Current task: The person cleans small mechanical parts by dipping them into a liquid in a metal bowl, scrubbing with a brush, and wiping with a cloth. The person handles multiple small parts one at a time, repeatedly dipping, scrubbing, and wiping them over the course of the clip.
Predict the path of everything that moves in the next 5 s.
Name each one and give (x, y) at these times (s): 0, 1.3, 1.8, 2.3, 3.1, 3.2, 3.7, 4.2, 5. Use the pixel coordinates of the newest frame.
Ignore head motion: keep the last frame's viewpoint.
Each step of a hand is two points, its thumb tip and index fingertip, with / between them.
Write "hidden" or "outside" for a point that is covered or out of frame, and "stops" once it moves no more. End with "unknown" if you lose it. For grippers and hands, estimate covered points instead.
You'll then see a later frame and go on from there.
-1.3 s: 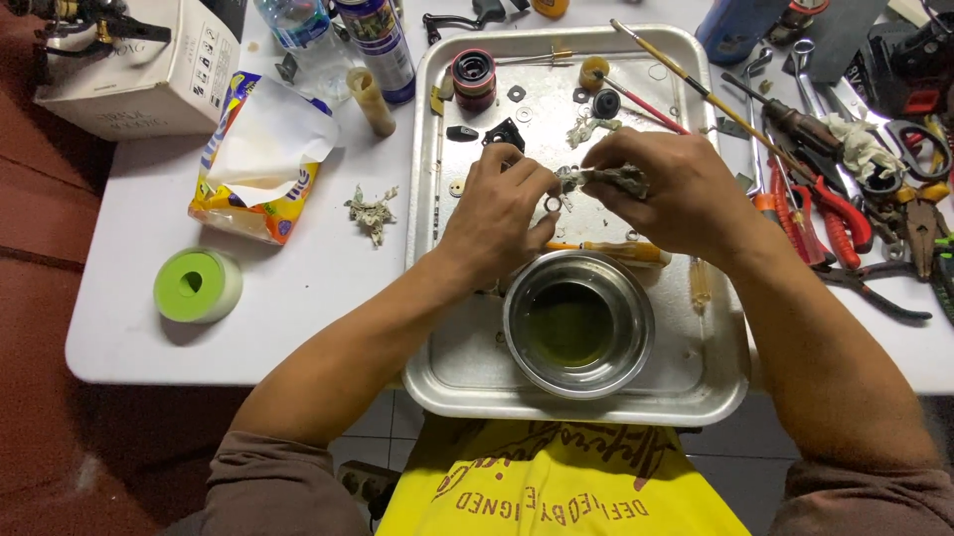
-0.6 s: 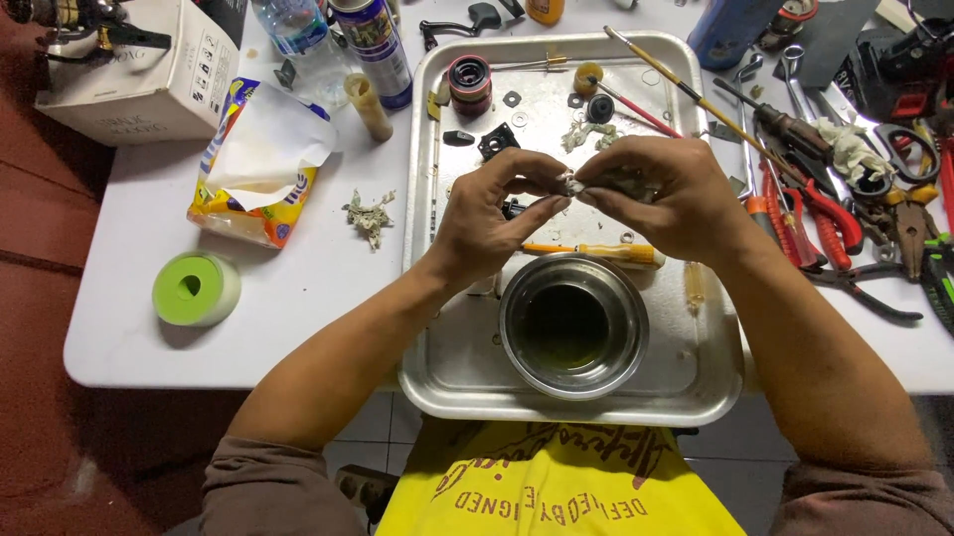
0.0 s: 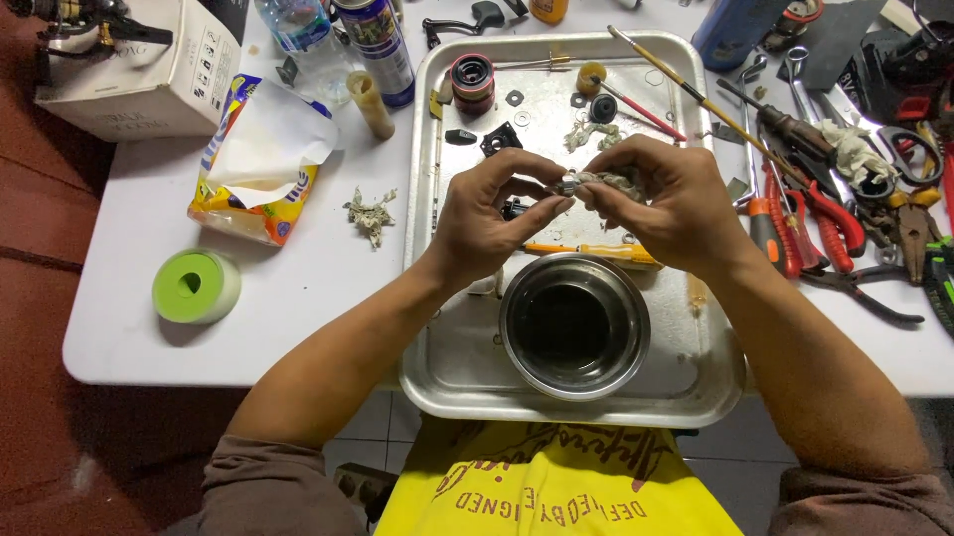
crumpled dirty tissue wipe: (617, 186) (621, 204) (600, 229) (616, 185) (616, 197) (612, 198) (605, 200) (596, 196) (594, 193)
right hand: (591, 193)/(585, 173) (590, 190)/(577, 186) (578, 204)/(575, 173) (579, 202)/(581, 161) (580, 196)/(574, 167) (581, 196)/(575, 172) (573, 204)/(570, 168) (566, 212)/(566, 164) (574, 204)/(567, 174)

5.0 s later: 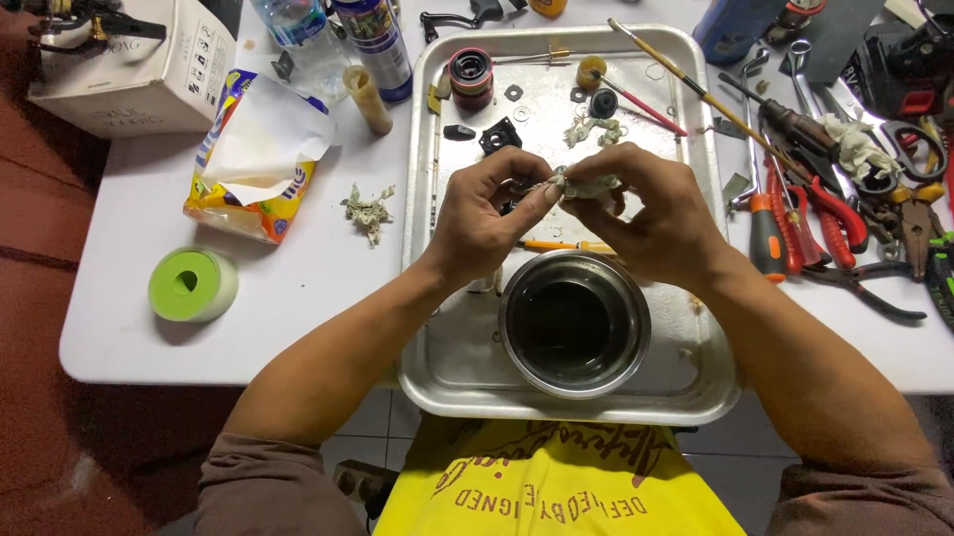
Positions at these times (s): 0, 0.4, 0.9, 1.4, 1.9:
crumpled dirty tissue wipe: (595, 189) (596, 191) (596, 187) (591, 211) (595, 194)

